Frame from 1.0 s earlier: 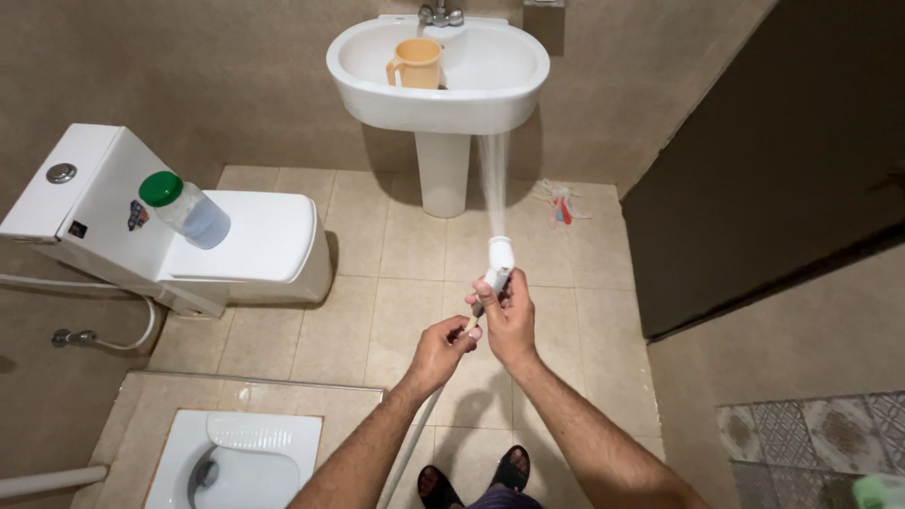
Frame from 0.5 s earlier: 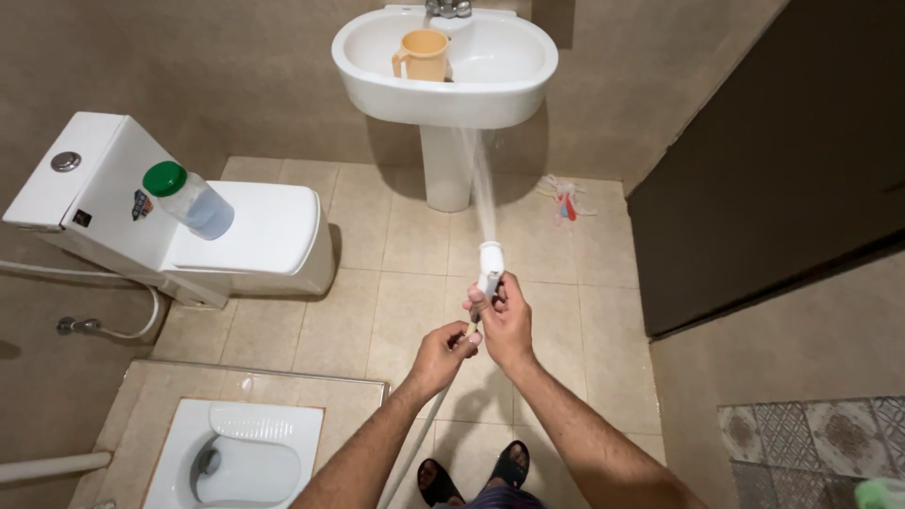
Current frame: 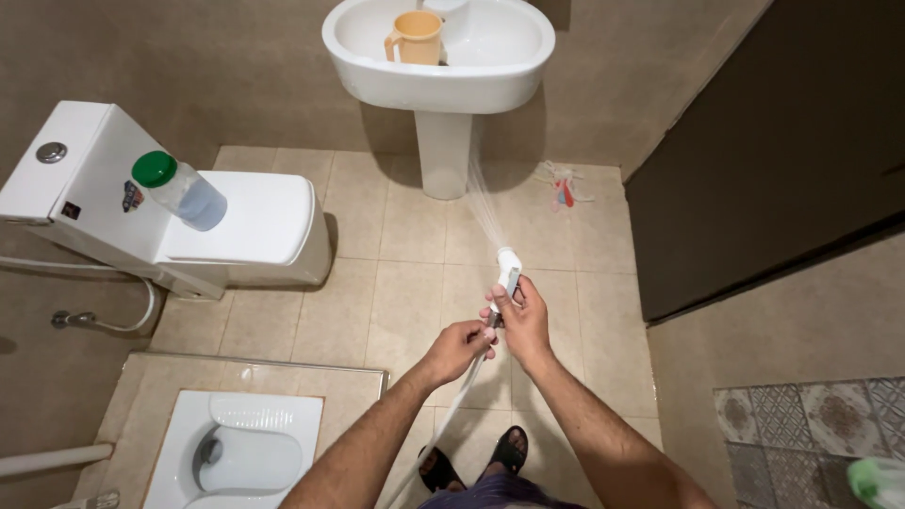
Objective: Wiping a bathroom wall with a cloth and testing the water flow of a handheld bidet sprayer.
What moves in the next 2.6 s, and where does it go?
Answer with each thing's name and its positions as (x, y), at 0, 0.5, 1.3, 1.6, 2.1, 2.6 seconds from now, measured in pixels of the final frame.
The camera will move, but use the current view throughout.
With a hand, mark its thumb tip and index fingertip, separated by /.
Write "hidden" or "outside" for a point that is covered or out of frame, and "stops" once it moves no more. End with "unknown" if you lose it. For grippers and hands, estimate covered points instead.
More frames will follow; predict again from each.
white handheld bidet sprayer with hose: (506, 279) (510, 286) (525, 302) (536, 300) (550, 292) (553, 303)
left hand: (492, 333)/(493, 343) (492, 343)/(494, 349) (507, 360)/(505, 367) (513, 353)/(513, 359) (531, 341)/(531, 354) (537, 355)/(534, 369)
right hand: (497, 287)/(499, 281) (497, 296)/(506, 287) (507, 313)/(521, 307) (514, 309)/(533, 304) (528, 300)/(547, 299) (547, 302)/(545, 303)

